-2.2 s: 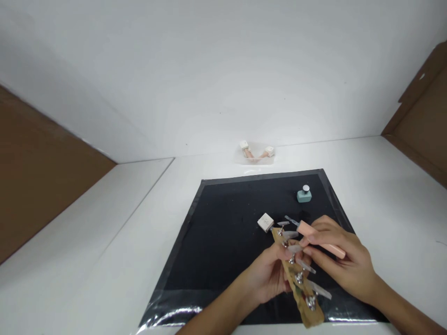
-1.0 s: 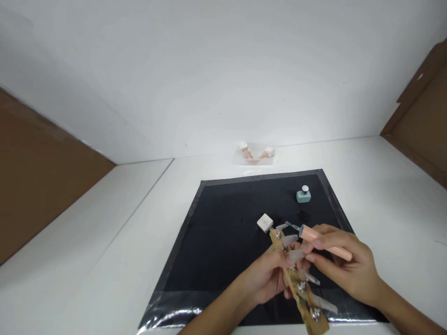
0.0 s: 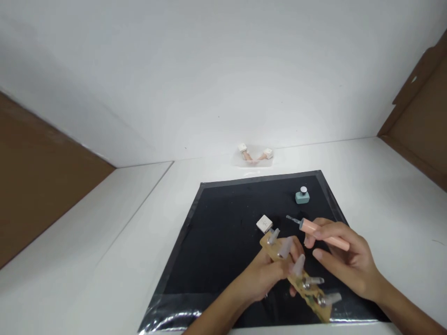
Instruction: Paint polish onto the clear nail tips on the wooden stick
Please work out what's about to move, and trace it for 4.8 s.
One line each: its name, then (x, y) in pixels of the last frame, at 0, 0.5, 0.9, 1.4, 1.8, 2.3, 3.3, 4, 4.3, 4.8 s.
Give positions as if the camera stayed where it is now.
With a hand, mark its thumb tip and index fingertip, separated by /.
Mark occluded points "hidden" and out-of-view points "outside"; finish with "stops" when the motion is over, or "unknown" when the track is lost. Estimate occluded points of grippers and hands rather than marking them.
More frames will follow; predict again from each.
wooden stick with clear nail tips: (295, 276) (286, 240) (279, 242) (274, 242) (281, 247) (278, 256) (277, 259) (277, 264) stops
pink-handled polish brush: (321, 234) (321, 219) (302, 225) (303, 229) (343, 185) (335, 194) (305, 241) (313, 242) stops
single clear nail tip: (299, 265) (295, 236) (291, 239) (287, 238) (332, 194) (327, 200) stops
left hand: (299, 267)/(296, 268) (295, 243)/(291, 241) (289, 247)/(285, 240) (285, 247)/(282, 242) (281, 246)/(277, 233) (273, 250)/(278, 241) (284, 261)/(279, 254) (281, 257)/(280, 254) (283, 260)/(280, 257) (283, 261)/(280, 256)
right hand: (317, 248)/(313, 244) (314, 238)/(309, 224) (296, 242)/(289, 231) (296, 241)/(289, 236) (333, 194)/(334, 184) (335, 200)/(326, 190) (306, 244)/(300, 247) (322, 241)/(312, 248) (314, 239)/(312, 241) (306, 239)/(310, 245)

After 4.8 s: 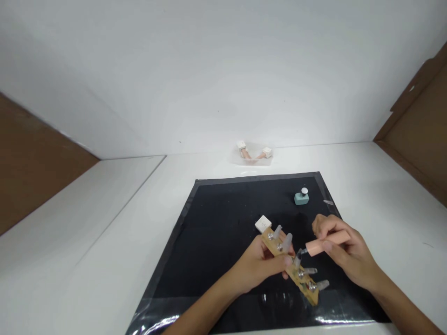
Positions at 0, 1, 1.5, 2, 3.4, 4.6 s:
wooden stick with clear nail tips: (290, 266) (288, 267) (286, 265) (259, 237) (257, 234) (288, 266)
pink-handled polish brush: (325, 242) (323, 248) (329, 225) (298, 234) (290, 240) (329, 243)
left hand: (299, 261)/(291, 255) (300, 268)/(288, 263) (295, 262)/(287, 261) (266, 216)/(263, 226) (259, 211)/(261, 222) (299, 270)/(288, 262)
right hand: (321, 239)/(323, 245) (320, 240)/(322, 248) (322, 216)/(325, 229) (301, 236)/(289, 236) (296, 243)/(285, 241) (334, 243)/(329, 233)

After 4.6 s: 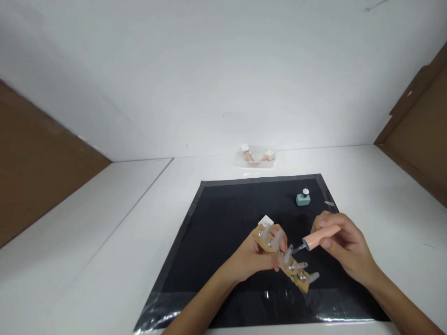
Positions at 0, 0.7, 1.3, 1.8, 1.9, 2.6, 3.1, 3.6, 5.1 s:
pink-handled polish brush: (318, 238) (321, 242) (314, 244) (316, 238) (319, 242) (316, 248) (319, 240) (317, 236) (318, 243)
left hand: (291, 262)/(282, 256) (284, 262)/(281, 257) (283, 262)/(280, 254) (287, 266)/(282, 255) (287, 265)/(282, 254) (288, 267)/(282, 254) (286, 263)/(281, 254) (285, 261)/(280, 252) (282, 257)/(280, 249)
right hand: (322, 238)/(319, 229) (318, 246)/(325, 245) (315, 247)/(322, 253) (317, 239)/(322, 244) (318, 241)/(323, 245) (316, 245)/(321, 251) (318, 240)/(323, 245) stops

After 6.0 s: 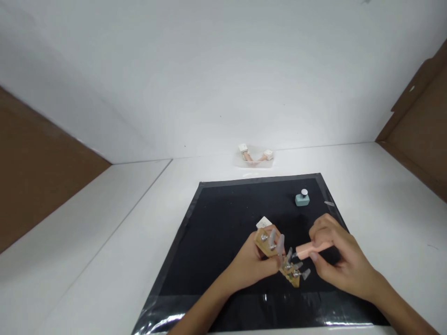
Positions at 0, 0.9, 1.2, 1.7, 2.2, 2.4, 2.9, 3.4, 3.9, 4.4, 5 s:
wooden stick with clear nail tips: (279, 259) (279, 255) (278, 254) (277, 254) (278, 260) (279, 261) (279, 264) (264, 251) (250, 245) (250, 245) (263, 256)
pink-handled polish brush: (312, 248) (315, 244) (314, 250) (313, 249) (317, 242) (317, 237) (316, 237) (311, 230) (293, 240) (291, 243) (324, 231)
left hand: (281, 264)/(277, 255) (280, 264)/(278, 261) (281, 265)/(278, 261) (280, 264)/(277, 259) (281, 264)/(278, 257) (282, 267)/(280, 260) (287, 269)/(279, 262) (270, 243)/(262, 245) (249, 237)/(249, 236) (249, 238)/(248, 236) (269, 254)/(262, 245)
right hand: (316, 246)/(318, 253) (316, 244)/(318, 253) (315, 245)/(319, 256) (315, 244)/(316, 253) (316, 241)/(319, 245) (317, 238)/(319, 242) (317, 238)/(320, 242) (310, 228)/(311, 232) (293, 239)/(284, 241) (289, 242)/(283, 247) (319, 230)/(320, 230)

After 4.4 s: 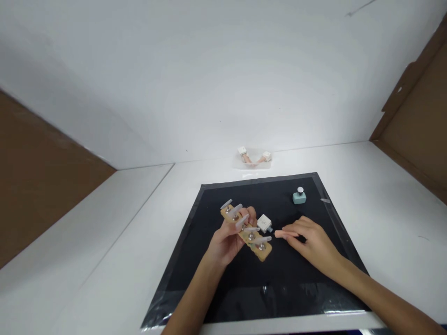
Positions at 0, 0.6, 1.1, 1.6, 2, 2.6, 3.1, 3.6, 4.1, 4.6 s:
wooden stick with clear nail tips: (245, 232) (256, 240) (269, 302) outside outside outside (247, 258) (257, 251) stops
pink-handled polish brush: (284, 234) (311, 219) (340, 219) (338, 241) (333, 306) (334, 286) (325, 233) (286, 235) (290, 225) (289, 223)
left hand: (243, 226)/(244, 225) (260, 237)/(256, 233) (272, 298)/(267, 276) outside outside outside/(247, 320) (246, 253)/(243, 238) (261, 242)/(256, 243) (262, 244)/(258, 245) (264, 245)/(261, 242)
right hand: (283, 233)/(277, 237) (306, 218)/(308, 219) (338, 217)/(333, 216) (326, 252)/(318, 228) outside/(315, 290) (334, 303)/(318, 275) (321, 241)/(308, 221) (285, 235)/(276, 236) (287, 227)/(281, 232) (285, 223)/(281, 230)

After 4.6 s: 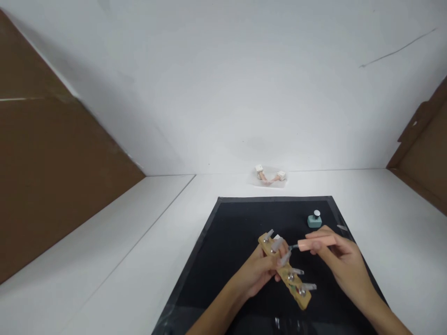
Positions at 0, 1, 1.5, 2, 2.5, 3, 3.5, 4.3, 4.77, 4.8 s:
wooden stick with clear nail tips: (284, 271) (284, 272) (285, 275) (286, 275) (285, 273) (286, 275) (285, 278) stops
pink-handled polish brush: (314, 243) (321, 242) (313, 248) (314, 251) (333, 251) (318, 263) (325, 254) (327, 255) (319, 265) (318, 264)
right hand: (312, 242)/(305, 250) (320, 239)/(310, 244) (311, 247)/(307, 255) (315, 254)/(307, 254) (330, 253)/(317, 254) (313, 257)/(305, 261) (317, 248)/(311, 255) (318, 249)/(310, 257) (315, 257)/(307, 266) (313, 258)/(306, 268)

